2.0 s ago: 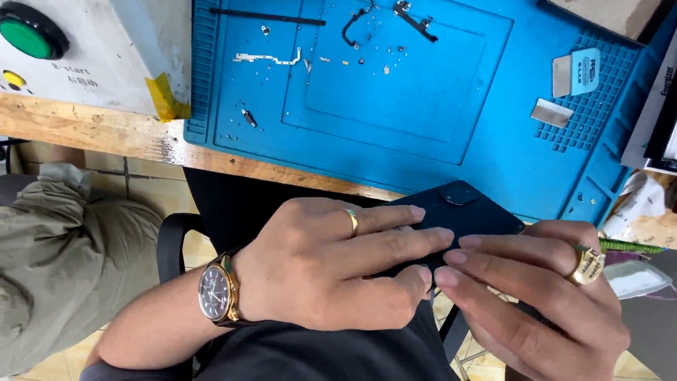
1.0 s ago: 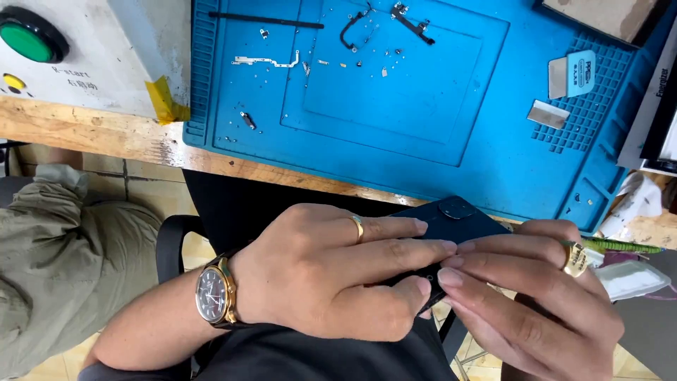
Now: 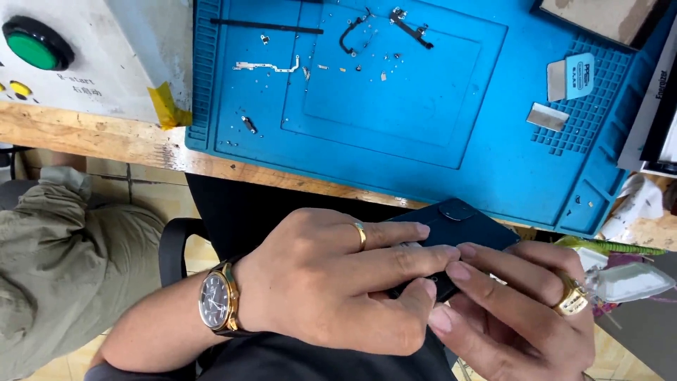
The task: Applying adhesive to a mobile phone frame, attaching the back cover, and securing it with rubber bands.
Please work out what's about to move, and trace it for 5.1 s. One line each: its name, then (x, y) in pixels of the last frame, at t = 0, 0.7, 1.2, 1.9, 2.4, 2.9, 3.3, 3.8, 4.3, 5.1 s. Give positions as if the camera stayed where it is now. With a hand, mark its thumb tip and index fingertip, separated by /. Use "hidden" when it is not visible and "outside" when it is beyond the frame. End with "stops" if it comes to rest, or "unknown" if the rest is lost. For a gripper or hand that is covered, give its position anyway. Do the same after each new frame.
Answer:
black Oppo smartphone: (434, 246) (458, 248) (416, 198) (426, 238) (363, 252) (363, 238) (373, 229) (370, 192) (381, 183) (340, 193)
left hand: (429, 297)/(414, 298) (429, 283)/(412, 281) (364, 190)/(363, 174) (365, 266)/(366, 243) (351, 268)/(420, 275) (294, 232)/(413, 256) (307, 193)/(422, 253) (288, 164)/(363, 141) (296, 158)/(384, 150) (254, 162)/(402, 197)
right hand: (432, 300)/(431, 305) (565, 310)/(543, 304) (647, 298)/(601, 298) (501, 237)/(505, 208) (438, 220)/(426, 179) (431, 217)/(433, 175) (444, 207)/(449, 169) (350, 286)/(433, 157) (398, 269)/(425, 159) (498, 278)/(483, 282)

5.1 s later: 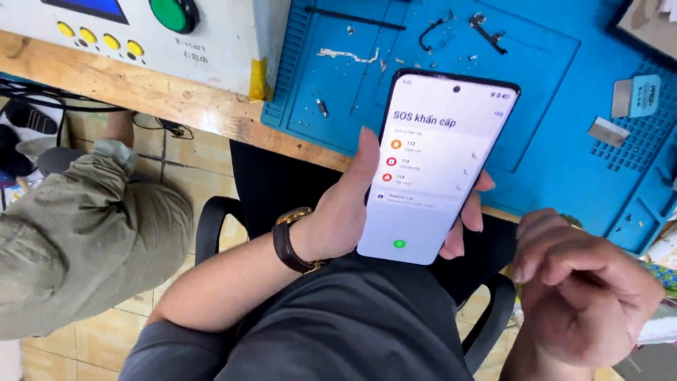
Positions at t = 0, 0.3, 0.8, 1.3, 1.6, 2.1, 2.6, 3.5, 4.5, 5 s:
black Oppo smartphone: (434, 169) (448, 199) (433, 233) (393, 290) (372, 265) (378, 199) (371, 169) (325, 171) (382, 335) (397, 357)
yellow rubber band: hidden hidden outside outside outside outside outside hidden (530, 378) outside
left hand: (363, 133)/(487, 181) (370, 165)/(505, 217) (350, 187)/(506, 250) (279, 269)/(457, 299) (265, 244)/(445, 277) (358, 202)/(424, 201) (364, 164)/(430, 172) (320, 200)/(348, 136) (361, 333)/(427, 340) (381, 352)/(435, 358)
right hand: (560, 272)/(542, 275) (575, 263)/(542, 281) (555, 281)/(551, 271) (486, 238)/(509, 226) (550, 173)/(529, 191) outside outside unknown

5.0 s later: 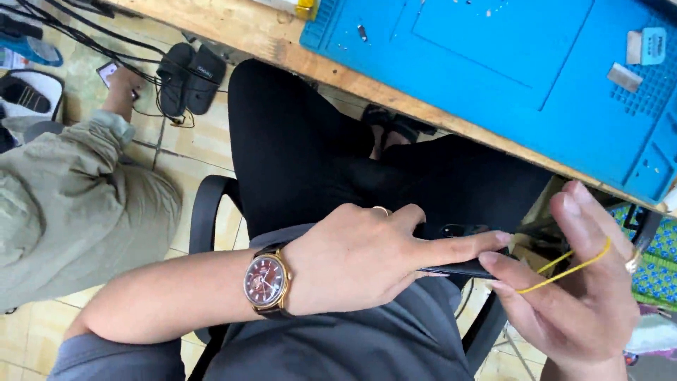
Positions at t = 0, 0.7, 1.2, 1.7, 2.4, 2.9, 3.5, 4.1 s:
black Oppo smartphone: (450, 252) (409, 210) (319, 185) (317, 166) (332, 179) (361, 206) (398, 222) (383, 190)
yellow rubber band: (566, 270) (437, 234) (376, 218) (378, 155) (345, 192) (420, 225) (431, 223) (393, 185)
left hand: (427, 257)/(498, 237) (362, 202)/(401, 185) (297, 191)/(323, 171) (294, 161)/(331, 147) (319, 179)/(339, 180) (312, 208)/(343, 207) (375, 235)/(390, 207) (350, 178)/(357, 203)
right hand: (489, 276)/(494, 253) (471, 255)/(470, 210) (401, 269)/(397, 266) (538, 196)/(513, 90) (362, 287)/(374, 278) (549, 254)/(547, 274) (397, 244)/(414, 182) (427, 183)/(418, 155)

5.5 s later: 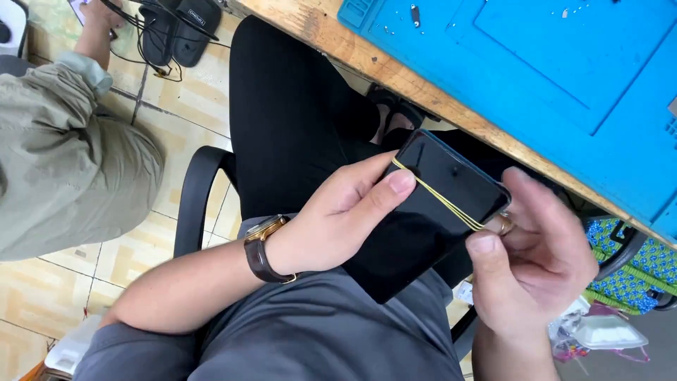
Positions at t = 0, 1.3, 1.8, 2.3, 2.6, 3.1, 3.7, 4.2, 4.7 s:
black Oppo smartphone: (423, 215) (310, 176) (305, 187) (326, 225) (421, 263) (454, 251) (407, 175) (428, 180) (452, 187)
yellow rubber band: (439, 197) (333, 130) (336, 139) (311, 202) (366, 241) (381, 242) (396, 244) (412, 252) (431, 261)
yellow rubber band: hidden hidden hidden (414, 282) (489, 287) (478, 257) (482, 224) (439, 285) (476, 221)
left hand: (405, 177)/(402, 207) (306, 121)/(355, 147) (295, 119)/(391, 134) (310, 268)/(401, 169) (264, 248)/(428, 237) (436, 258)/(432, 244) (390, 180)/(411, 154) (428, 259)/(422, 248) (422, 200)/(446, 165)

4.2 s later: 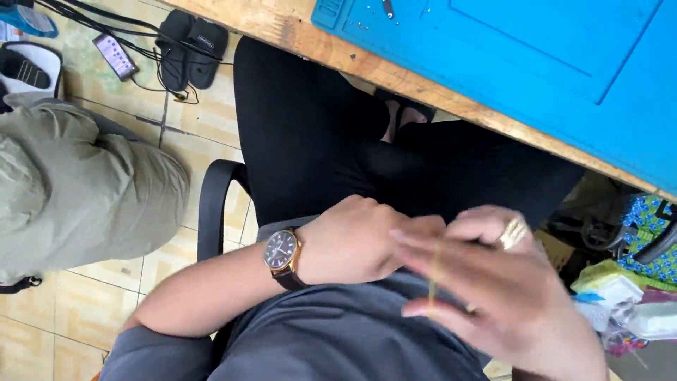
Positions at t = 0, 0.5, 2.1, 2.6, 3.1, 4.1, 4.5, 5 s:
black Oppo smartphone: (407, 170) (428, 174) (356, 149) (353, 134) (344, 156) (437, 193) (438, 234) (437, 233)
yellow rubber band: (398, 243) (413, 250) (366, 227) (357, 206) (332, 208) (359, 204) (362, 206) (366, 209)
yellow rubber band: (435, 275) (472, 207) (361, 154) (357, 139) (348, 167) (450, 189) (458, 216) (454, 218)
yellow rubber band: hidden hidden hidden hidden outside (526, 192) (489, 223) (445, 200)
left hand: (429, 250)/(424, 240) (395, 190)/(424, 154) (347, 143)/(366, 142) (351, 126)/(371, 135) (331, 154)/(341, 155) (389, 207)/(391, 198) (399, 204)/(403, 211) (396, 217)/(407, 211)
right hand: (407, 314)/(407, 256) (672, 310)/(670, 263) unknown

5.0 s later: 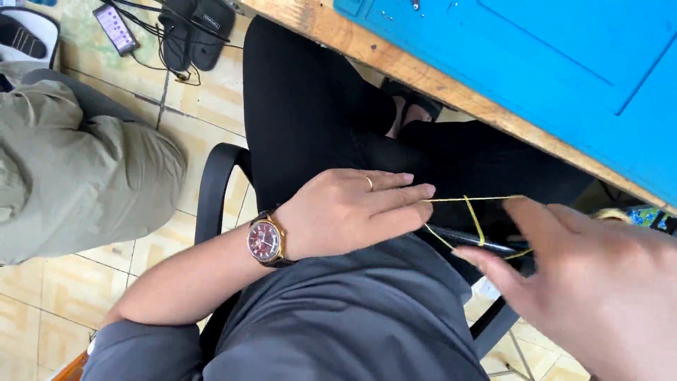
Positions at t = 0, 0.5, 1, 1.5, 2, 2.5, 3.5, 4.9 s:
black Oppo smartphone: (455, 235) (487, 129) (508, 175) (487, 252) (491, 258) (477, 255) (522, 144) (395, 59)
yellow rubber band: (386, 206) (396, 211) (426, 206) hidden hidden hidden (463, 233) hidden
yellow rubber band: (474, 220) (464, 142) (464, 178) hidden hidden hidden (520, 142) (406, 84)
yellow rubber band: (460, 201) (479, 212) (502, 212) (476, 236) hidden hidden (483, 187) (416, 110)
left hand: (413, 216)/(424, 210) (391, 176)/(379, 179) (429, 199)/(425, 183) (466, 224)/(465, 225) (464, 230)/(507, 222) (454, 205)/(520, 220) (463, 181)/(461, 173) (422, 66)/(431, 74)
right hand: (461, 261)/(516, 221) (654, 329)/(625, 364) outside/(573, 134) (470, 248)/(472, 222) (472, 263)/(484, 245) (464, 244)/(480, 250) (520, 241)/(544, 218) unknown

